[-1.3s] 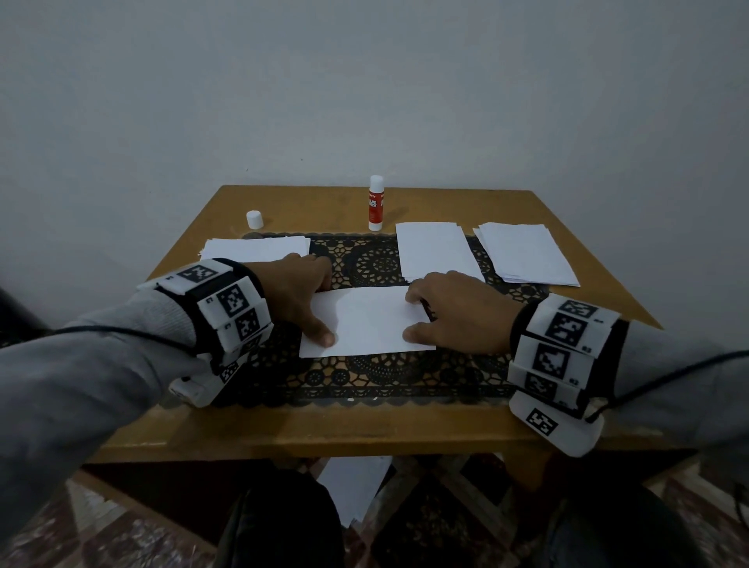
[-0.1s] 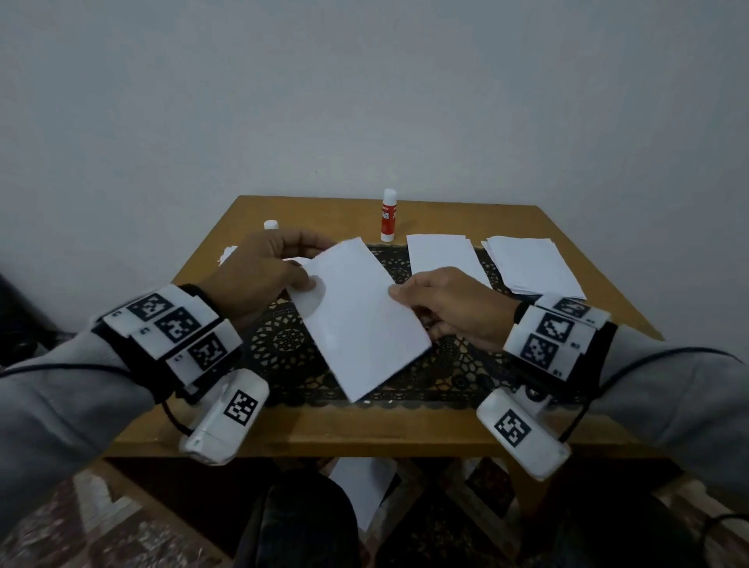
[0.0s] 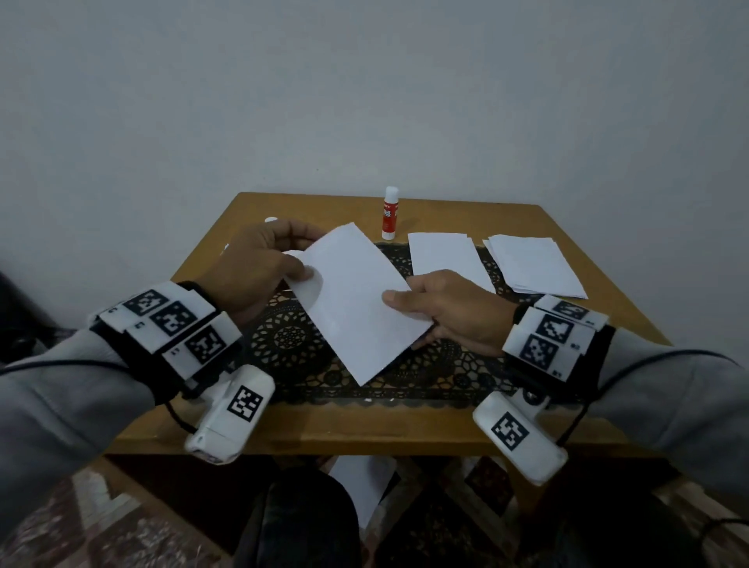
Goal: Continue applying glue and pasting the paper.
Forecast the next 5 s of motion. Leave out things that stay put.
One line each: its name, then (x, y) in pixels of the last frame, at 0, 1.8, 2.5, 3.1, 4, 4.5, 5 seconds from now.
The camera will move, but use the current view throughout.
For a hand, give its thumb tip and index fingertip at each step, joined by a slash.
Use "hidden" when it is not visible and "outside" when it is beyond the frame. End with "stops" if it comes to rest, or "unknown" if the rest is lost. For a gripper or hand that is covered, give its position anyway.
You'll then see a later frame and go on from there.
white pasted paper sheet: (356, 301) (268, 266) (271, 259) stops
white paper sheet: (447, 255) (447, 255) (447, 255) (447, 255) (465, 256) stops
left hand: (306, 278)/(328, 246) (226, 269)/(237, 263) (410, 260)/(418, 249) (454, 284)/(450, 265) (450, 261)/(446, 266) stops
right hand: (385, 297)/(388, 310) (317, 263)/(316, 266) (487, 244)/(491, 254) (497, 255)/(498, 264) (502, 256)/(500, 265) (492, 265)/(491, 269) (486, 275)/(488, 272)

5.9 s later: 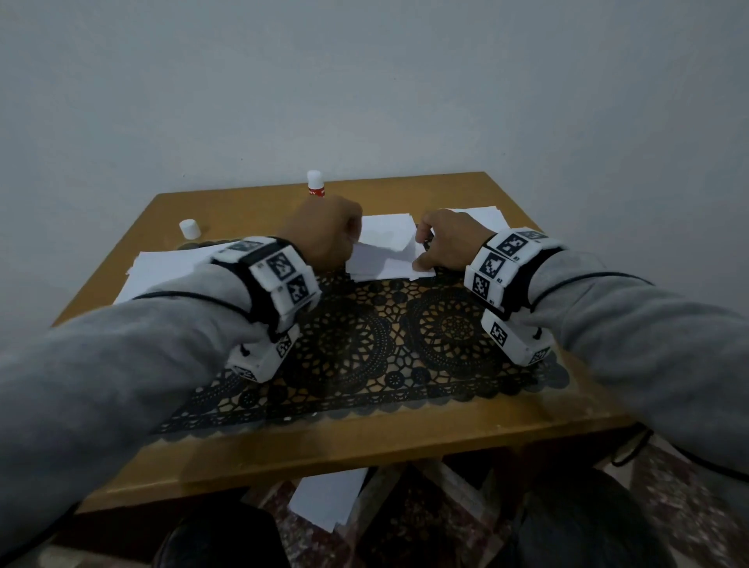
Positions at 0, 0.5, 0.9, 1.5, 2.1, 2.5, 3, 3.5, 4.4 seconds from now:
white paper sheet: (382, 237) (316, 300) (312, 331) stops
red and white glue stick: (316, 190) (316, 190) (316, 190) (316, 190) (316, 199) (316, 194) (326, 218) (266, 257) (258, 277)
left hand: (342, 232)/(354, 236) (255, 289)/(269, 299) (266, 319)/(284, 303) (283, 341)/(312, 322) (287, 333)/(317, 314) (282, 357)/(305, 330) (294, 380)/(302, 340) (303, 392)/(305, 332) (303, 395)/(306, 332)
right hand: (413, 265)/(420, 240) (413, 265)/(420, 242) (412, 265)/(419, 243) (413, 228)/(418, 234) (305, 221)/(326, 209) (307, 206)/(317, 202) (312, 219)/(323, 215) (249, 257)/(272, 230) (245, 286)/(247, 268)

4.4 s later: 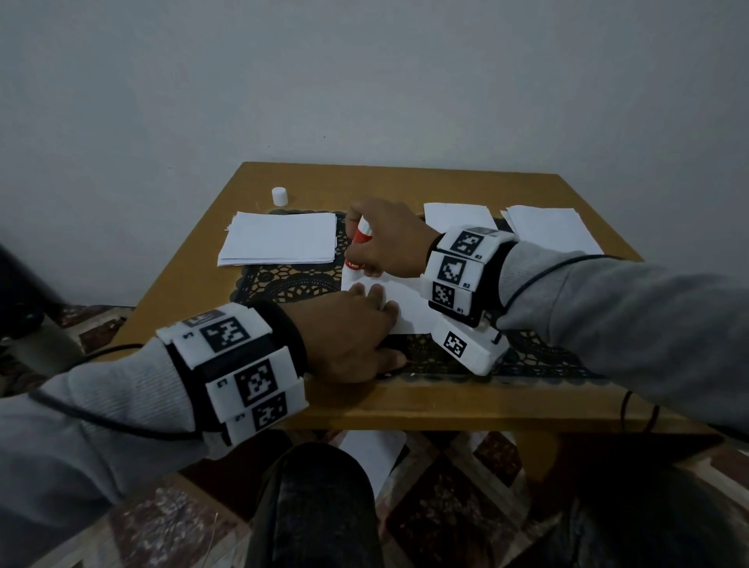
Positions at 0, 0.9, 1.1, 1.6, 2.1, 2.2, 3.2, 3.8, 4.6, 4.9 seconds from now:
white paper sheet: (401, 302) (401, 302) (401, 302) (401, 302) (401, 302) (401, 302) (404, 300) (405, 299) (373, 305) (374, 317)
red and white glue stick: (359, 245) (425, 244) (448, 245) (457, 227) (448, 258) (451, 260) (495, 239) (495, 241) (461, 239) (438, 256)
left hand: (403, 356)/(399, 302) (401, 321)/(391, 311) (398, 317)/(399, 303) (403, 316)/(429, 285) (399, 317)/(429, 284) (399, 318)/(428, 284) (398, 331)/(399, 261) (399, 328)/(394, 272) (369, 288)/(388, 263) (378, 312)/(386, 280)
right hand: (347, 251)/(351, 235) (412, 252)/(419, 240) (433, 251)/(440, 239) (443, 229)/(452, 220) (433, 257)/(441, 247) (434, 267)/(443, 256) (479, 236)/(488, 231) (477, 239)/(487, 232) (443, 222)/(455, 230) (423, 249)/(427, 254)

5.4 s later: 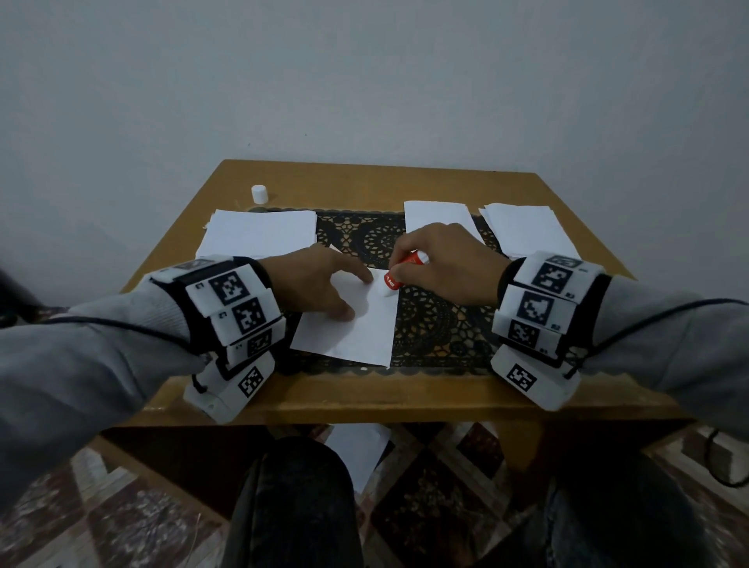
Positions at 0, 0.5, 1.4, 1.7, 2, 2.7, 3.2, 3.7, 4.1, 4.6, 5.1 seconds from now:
white paper sheet: (351, 315) (346, 298) (362, 308) (351, 319) (357, 289) (364, 301) (366, 301) (359, 298) (364, 284) (366, 287) (380, 298)
red and white glue stick: (404, 269) (399, 319) (441, 252) (420, 270) (429, 254) (417, 259) (425, 298) (497, 164) (474, 171) (471, 177) (473, 178)
left hand: (356, 312)/(374, 279) (358, 254)/(361, 234) (334, 285)/(341, 283) (336, 303)/(323, 290) (322, 248)/(334, 251) (351, 302)/(359, 279) (351, 305)/(358, 281) (346, 304)/(341, 267) (339, 306)/(346, 255) (338, 306)/(341, 256) (326, 279)/(318, 245)
right hand: (388, 268)/(390, 273) (383, 312)/(380, 320) (429, 239)/(432, 254) (406, 260)/(412, 272) (414, 243)/(419, 256) (403, 255)/(411, 262) (404, 299)/(408, 304) (477, 174)/(487, 172) (464, 190)/(473, 180) (471, 192)/(488, 180) (509, 246)/(524, 240)

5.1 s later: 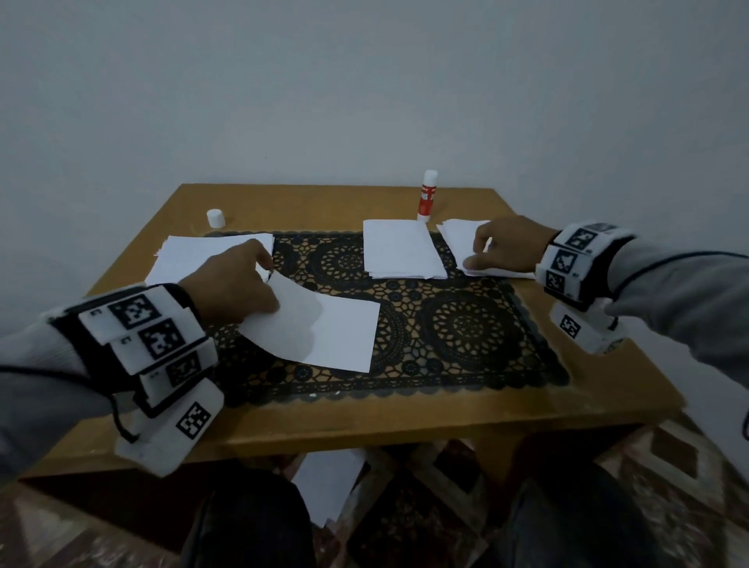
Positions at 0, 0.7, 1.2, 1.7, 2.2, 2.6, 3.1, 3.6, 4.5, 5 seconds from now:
white paper sheet: (314, 326) (322, 331) (322, 331) (313, 343) (313, 343) (313, 343) (313, 343) (313, 343) hidden hidden
white paper sheet: (470, 240) (466, 243) (466, 243) (474, 243) (478, 188) (344, 252) (324, 300) (325, 327) stops
left hand: (278, 303)/(270, 269) (290, 321)/(277, 291) (291, 321)/(279, 290) (282, 318)/(284, 282) (281, 273)/(274, 231) (284, 261)/(308, 251) (273, 285)/(260, 307) (280, 310)/(250, 325) (283, 315)/(254, 330) (304, 345)/(299, 275)
right hand: (463, 261)/(478, 254) (472, 258)/(489, 259) (479, 256)/(485, 256) (486, 239)/(491, 245) (484, 170)/(493, 176) (376, 208)/(388, 216) (382, 291)/(390, 298) (380, 316)/(391, 321) (380, 315)/(394, 318) (360, 322)/(379, 306)

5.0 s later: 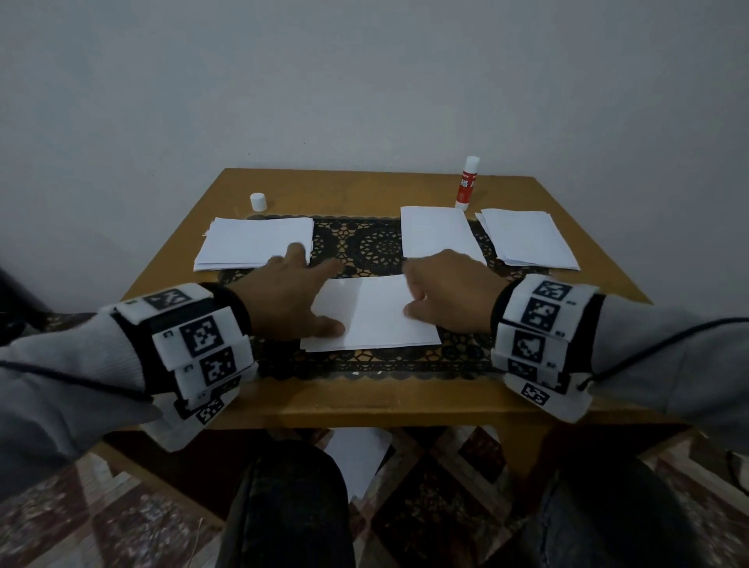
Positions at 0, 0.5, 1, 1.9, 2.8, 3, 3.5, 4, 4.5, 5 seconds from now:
left hand: (345, 326)/(340, 259) (339, 344)/(349, 285) (336, 344)/(324, 284) (339, 337)/(329, 284) (337, 336)/(331, 284) (338, 336)/(332, 285) (338, 336)/(331, 285) (364, 379)/(345, 314) (374, 345)/(353, 287) (379, 354)/(379, 301)
right hand: (400, 307)/(419, 291) (350, 342)/(385, 320) (391, 341)/(395, 286) (371, 339)/(379, 282) (392, 409)/(386, 330) (395, 346)/(403, 287) (391, 346)/(381, 302) (400, 323)/(396, 280) stops

